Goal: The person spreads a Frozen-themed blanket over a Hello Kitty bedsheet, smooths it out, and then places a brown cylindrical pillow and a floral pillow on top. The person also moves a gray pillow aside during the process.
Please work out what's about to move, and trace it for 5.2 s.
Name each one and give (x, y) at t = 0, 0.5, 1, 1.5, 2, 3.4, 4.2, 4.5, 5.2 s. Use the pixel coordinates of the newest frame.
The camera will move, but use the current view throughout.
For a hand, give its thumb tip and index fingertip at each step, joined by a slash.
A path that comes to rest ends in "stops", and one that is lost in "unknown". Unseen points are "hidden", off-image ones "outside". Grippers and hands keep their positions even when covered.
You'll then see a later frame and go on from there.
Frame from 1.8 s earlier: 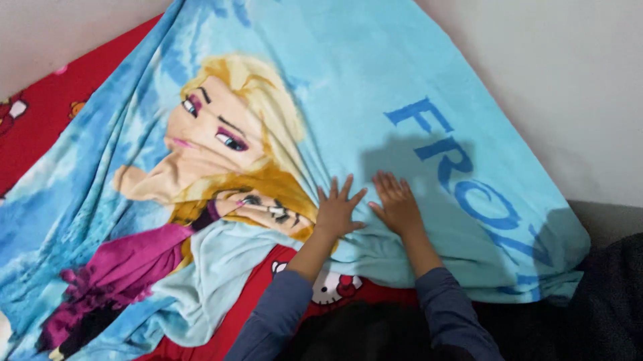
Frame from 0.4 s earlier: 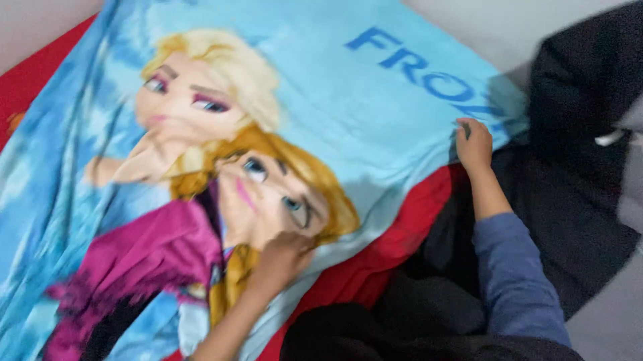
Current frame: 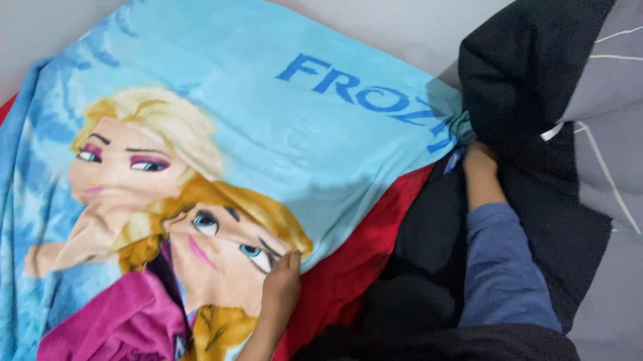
blue Frozen blanket: (201, 186) (203, 164) (208, 171) (201, 164) (207, 170) (209, 186) (162, 257) (155, 270) (162, 253)
left hand: (293, 274)/(298, 254) (348, 287)/(324, 227) (347, 297)/(350, 244) (298, 257)/(307, 235) (311, 300)/(311, 296) (358, 296)/(355, 293) outside outside outside
right hand: (470, 150)/(471, 145) (395, 161)/(406, 183) (398, 157)/(417, 164) (436, 116)/(451, 109) (443, 123)/(449, 110) (421, 155)/(445, 136) (228, 259)/(221, 243) outside outside

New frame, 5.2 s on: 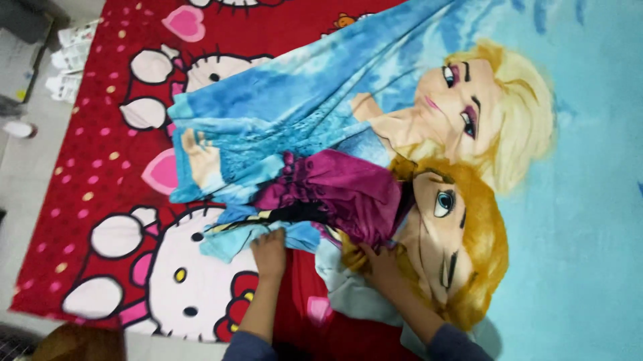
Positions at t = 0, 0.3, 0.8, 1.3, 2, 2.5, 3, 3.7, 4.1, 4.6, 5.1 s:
blue Frozen blanket: (422, 175) (422, 165) (451, 152) stops
left hand: (280, 240)/(282, 232) (186, 310)/(172, 301) outside/(148, 353) outside outside outside outside outside outside outside outside
right hand: (365, 269)/(360, 242) (356, 285)/(347, 269) (477, 250)/(481, 225) (471, 240)/(475, 197) (318, 220)/(316, 174) (192, 199)/(196, 153) (83, 195)/(100, 152) outside/(15, 131) outside outside outside

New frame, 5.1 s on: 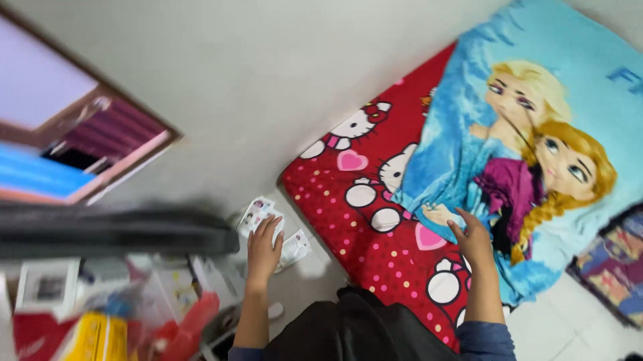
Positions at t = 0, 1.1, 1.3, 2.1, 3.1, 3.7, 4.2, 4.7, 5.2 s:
blue Frozen blanket: (532, 135) (532, 135) (532, 135) (461, 168) (431, 159) (441, 162) (441, 162) (433, 162) (423, 161)
mattress with red Hello Kitty sheet: (377, 206) (377, 206) (377, 206) (377, 206) (377, 206) (381, 215) (374, 220) (360, 204) (360, 204)
left hand: (281, 234)/(279, 219) (351, 168)/(358, 162) (371, 169)/(378, 166) (394, 183)/(399, 181) (329, 136)/(332, 128) (324, 125)/(311, 125) (326, 135)/(315, 133) (336, 116)/(331, 119) (323, 116)/(320, 113)
right hand: (449, 222)/(459, 209) (395, 224)/(404, 221) (417, 225)/(428, 221) (425, 213)/(427, 212) (350, 171)/(353, 172) (424, 312)/(429, 329) (429, 331)/(436, 352) (366, 197)/(373, 187) (373, 209)/(377, 205)

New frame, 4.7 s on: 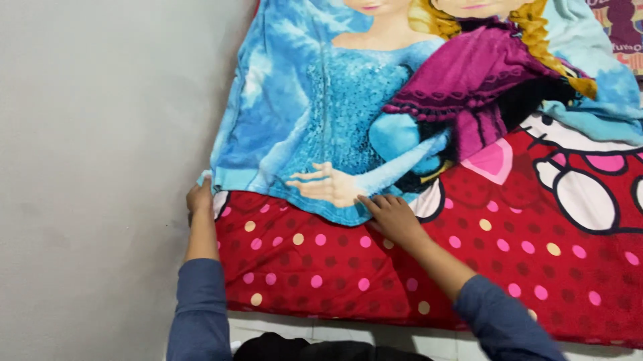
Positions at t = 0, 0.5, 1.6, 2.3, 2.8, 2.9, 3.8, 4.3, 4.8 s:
blue Frozen blanket: (392, 85) (391, 82) (396, 95) (392, 101) (400, 103) (403, 103) (426, 116) stops
mattress with red Hello Kitty sheet: (442, 251) (442, 251) (442, 251) (442, 251) (442, 251) (442, 251) (466, 251) (470, 269) (456, 257)
left hand: (205, 173)/(205, 185) (180, 189)/(172, 190) (230, 198)/(230, 187) (222, 228)/(227, 227) (224, 228)/(219, 223) (213, 222)/(208, 214) (260, 287)/(253, 264) (261, 288)/(266, 263) (230, 267)/(234, 247)
right hand: (371, 225)/(364, 201) (400, 228)/(397, 216) (409, 226)/(407, 214) (404, 238)/(407, 225) (400, 243)/(404, 233) (401, 245)/(403, 235) unknown

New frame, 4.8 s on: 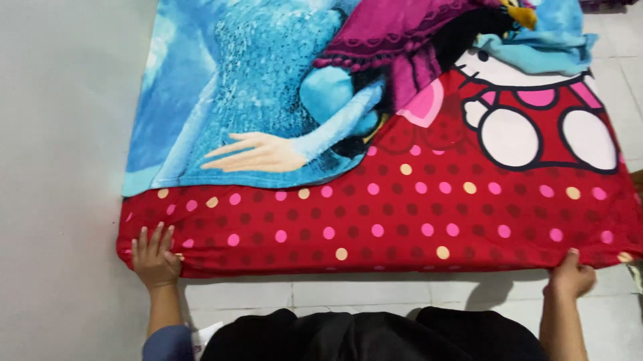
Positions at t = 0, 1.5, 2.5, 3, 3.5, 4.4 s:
blue Frozen blanket: (321, 65) (337, 21) (318, 22) (319, 14) (347, 5) outside
mattress with red Hello Kitty sheet: (387, 211) (404, 186) stops
left hand: (164, 246)/(169, 226) (327, 171)/(327, 163) (359, 165)/(372, 144) (374, 168)/(390, 150) (406, 166)/(417, 155) (435, 121)/(434, 109)
right hand: (569, 254)/(568, 266) (480, 122)/(475, 119) (470, 110)/(459, 109) (475, 106)/(473, 118) (537, 128)/(523, 127) (448, 50)/(447, 54)

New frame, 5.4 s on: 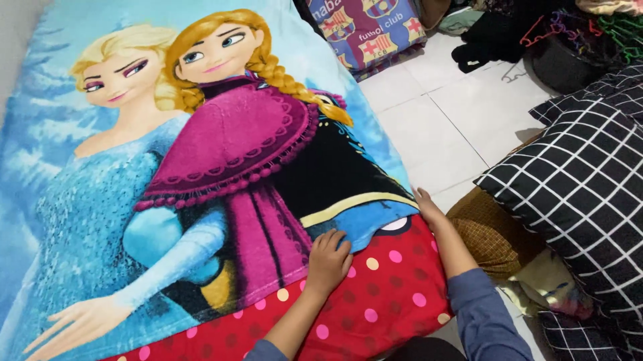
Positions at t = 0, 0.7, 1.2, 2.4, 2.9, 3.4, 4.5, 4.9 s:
blue Frozen blanket: (201, 150) (212, 144) (211, 143) (211, 164) (221, 169) (218, 148) (281, 110) (288, 109)
left hand: (351, 253)/(348, 244) (344, 258)/(354, 241) (360, 264)/(371, 250) (203, 333)/(207, 318) (205, 324)/(208, 303) (260, 256)/(258, 245) (428, 204)/(419, 204) (437, 213)/(429, 209)
right hand: (413, 188)/(423, 186) (468, 214)/(461, 202) (467, 231)/(455, 218) (315, 276)/(310, 267) (454, 238)/(446, 232) (423, 183)/(413, 187) (422, 196)/(434, 194) (406, 201)/(404, 196)

